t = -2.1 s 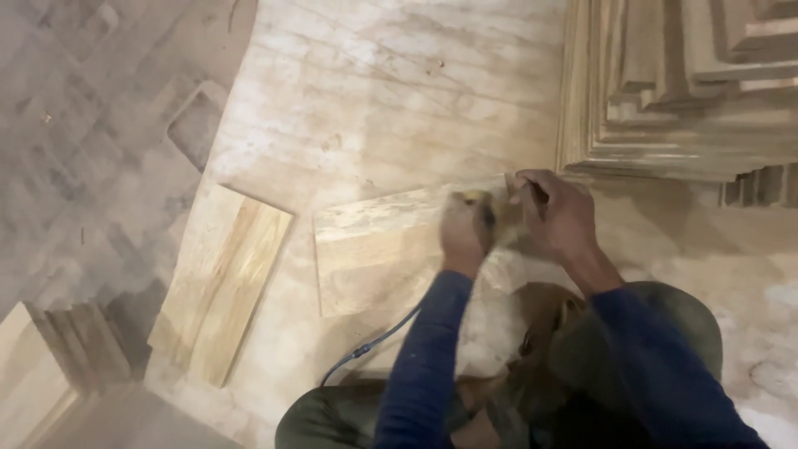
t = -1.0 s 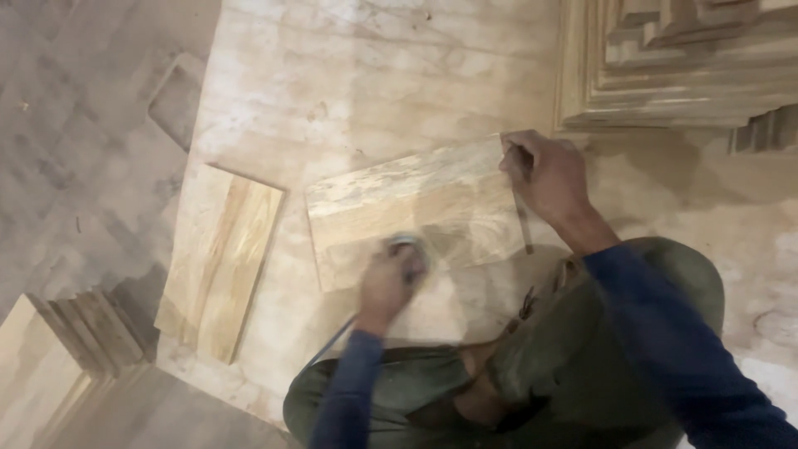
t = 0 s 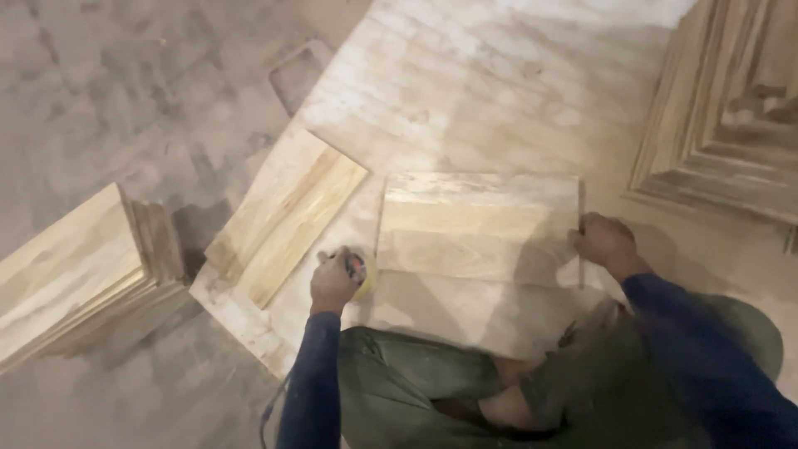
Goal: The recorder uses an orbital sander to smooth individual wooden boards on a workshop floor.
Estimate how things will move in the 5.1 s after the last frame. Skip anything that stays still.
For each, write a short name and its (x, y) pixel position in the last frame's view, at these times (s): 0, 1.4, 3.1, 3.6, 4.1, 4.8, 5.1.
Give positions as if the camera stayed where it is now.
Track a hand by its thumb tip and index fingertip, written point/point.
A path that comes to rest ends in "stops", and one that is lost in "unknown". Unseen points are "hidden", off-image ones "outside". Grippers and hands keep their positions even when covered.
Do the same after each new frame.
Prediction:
orbital sander with blue air hose: (354, 271) (329, 289) hidden hidden (353, 301) (320, 309) (320, 309)
pale wooden board with whitish streak: (480, 228) (484, 229) hidden outside hidden hidden hidden
left hand: (364, 275)/(355, 261) (342, 273)/(328, 263) unknown
right hand: (572, 236)/(583, 232) (572, 261)/(538, 230) outside outside outside (380, 191)/(392, 165) (368, 184)/(390, 164)

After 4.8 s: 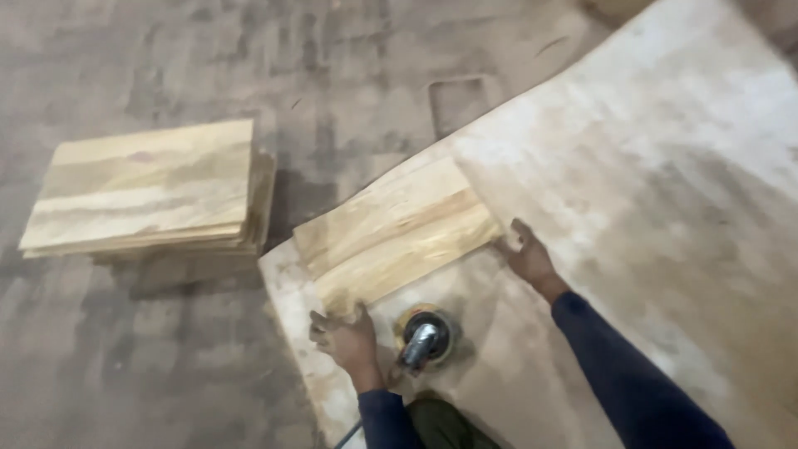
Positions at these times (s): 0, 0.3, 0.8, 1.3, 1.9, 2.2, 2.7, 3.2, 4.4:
orbital sander with blue air hose: (424, 337) (424, 337) (424, 337) (424, 337) (426, 345) (427, 348) (538, 400) (562, 281) outside
wooden board with brown grain stripe: (397, 234) (408, 222) (466, 244) (531, 300) (569, 357) (556, 355) (641, 424) (697, 400) (668, 389)
left hand: (369, 305)/(321, 312) (368, 290)/(343, 300) (409, 273)/(394, 278) (467, 308)/(455, 289) (435, 337)/(408, 304) (429, 336)/(410, 312) (535, 402)/(538, 381) (553, 273)/(541, 257) outside
right hand: (496, 243)/(516, 222) (491, 230)/(517, 221) (590, 305)/(591, 305) (598, 368)/(623, 347) outside outside (711, 447)/(737, 436) (751, 436)/(769, 423) outside

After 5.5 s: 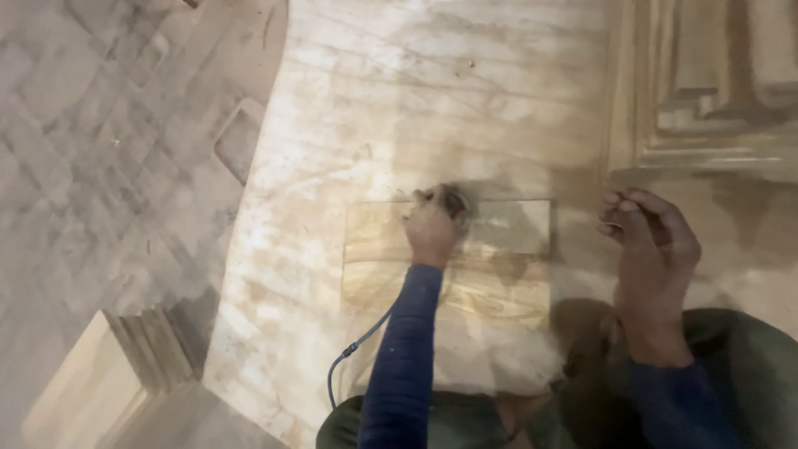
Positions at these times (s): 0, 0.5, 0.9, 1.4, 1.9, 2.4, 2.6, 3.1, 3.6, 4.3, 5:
orbital sander with blue air hose: (449, 207) (356, 212) (500, 200) (473, 224) (352, 246) (516, 243) (531, 247) (375, 251) (461, 249) (385, 264) (512, 270)
left hand: (466, 215)/(447, 186) (365, 204)/(344, 195) (509, 199)/(498, 175) (488, 226)/(471, 203) (365, 240)/(341, 229) (527, 242)/(520, 219) (546, 268)/(543, 233) (384, 255)/(361, 235) (472, 258)/(461, 227) (397, 270)/(373, 248) (517, 281)/(522, 250)
right hand: (629, 206)/(628, 193) (606, 204)/(606, 190) (618, 207)/(616, 196) (617, 211)/(616, 199) (594, 207)/(597, 195) (610, 201)/(610, 190) (613, 202)/(610, 189) (595, 198)/(598, 186) (598, 196)/(596, 185) (586, 192)/(587, 184) (606, 193)/(605, 185)

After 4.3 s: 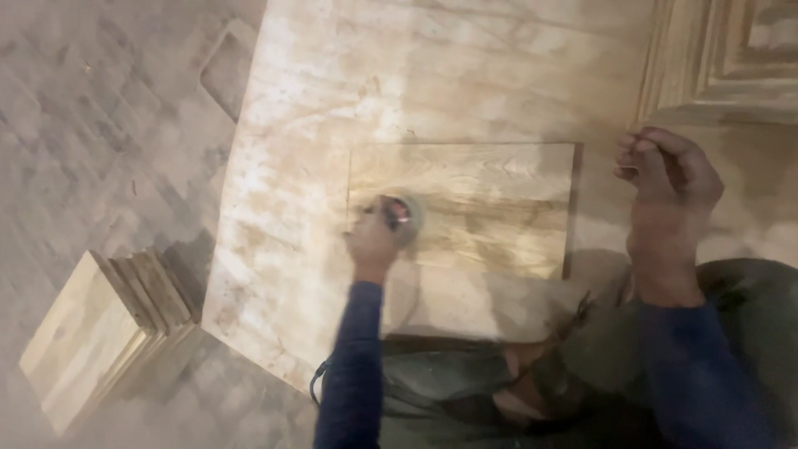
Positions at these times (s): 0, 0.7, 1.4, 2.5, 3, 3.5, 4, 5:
orbital sander with blue air hose: (395, 218) (536, 228) (367, 237) (448, 254) (380, 240) (570, 228) (503, 153) (373, 229)
left hand: (409, 224)/(382, 201) (541, 240)/(549, 207) (384, 242)/(359, 220) (455, 259)/(450, 242) (387, 260)/(368, 224) (567, 235)/(592, 208) (508, 164)/(498, 127) (383, 237)/(359, 212)
right hand: (644, 145)/(645, 134) (668, 146)/(668, 137) (662, 143)/(661, 134) (651, 153)/(651, 138) (653, 148)/(653, 138) (696, 143)/(687, 130) (698, 150)/(693, 139) (636, 161)/(635, 151)

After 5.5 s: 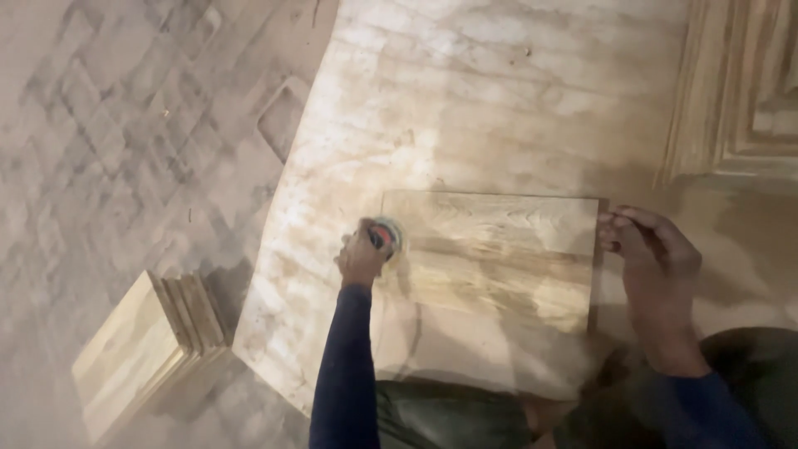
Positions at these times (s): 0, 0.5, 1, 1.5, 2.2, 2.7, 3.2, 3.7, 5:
orbital sander with blue air hose: (380, 238) (475, 190) (572, 262) (435, 254) (531, 283) (490, 303) (390, 287) (581, 263) (341, 344)
wooden board with brown grain stripe: (486, 258) (486, 258) (486, 258) (486, 258) (486, 258) (486, 258) (486, 258) (486, 258) (471, 245)
left hand: (393, 249)/(372, 226) (482, 192)/(475, 170) (580, 263)/(592, 242) (435, 253)/(422, 230) (530, 294)/(530, 257) (494, 314)/(494, 296) (401, 296)/(377, 270) (588, 270)/(598, 248) (355, 352)/(323, 334)
right hand: (623, 226)/(620, 215) (637, 220)/(635, 207) (658, 227)/(658, 213) (650, 223)/(650, 210) (646, 215)/(642, 205) (639, 217)/(639, 207) (630, 217)/(630, 207) (634, 213)/(632, 204) (565, 236)/(593, 225)

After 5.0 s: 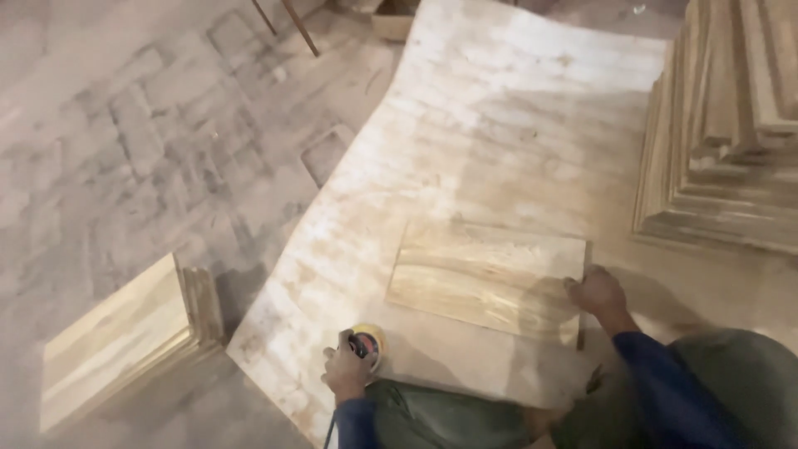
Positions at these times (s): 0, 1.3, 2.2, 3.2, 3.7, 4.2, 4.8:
orbital sander with blue air hose: (363, 345) hidden (376, 321) (493, 271) (499, 272) (476, 268) (496, 304)
wooden board with brown grain stripe: (487, 281) (484, 276) (493, 268) (506, 267) (509, 266) (508, 267) (500, 274)
right hand: (565, 280)/(585, 277) (565, 304)/(544, 280) (567, 286)/(588, 294) (562, 299)/(589, 278) (568, 298)/(591, 281) (567, 300)/(590, 281) (574, 287)/(598, 283)

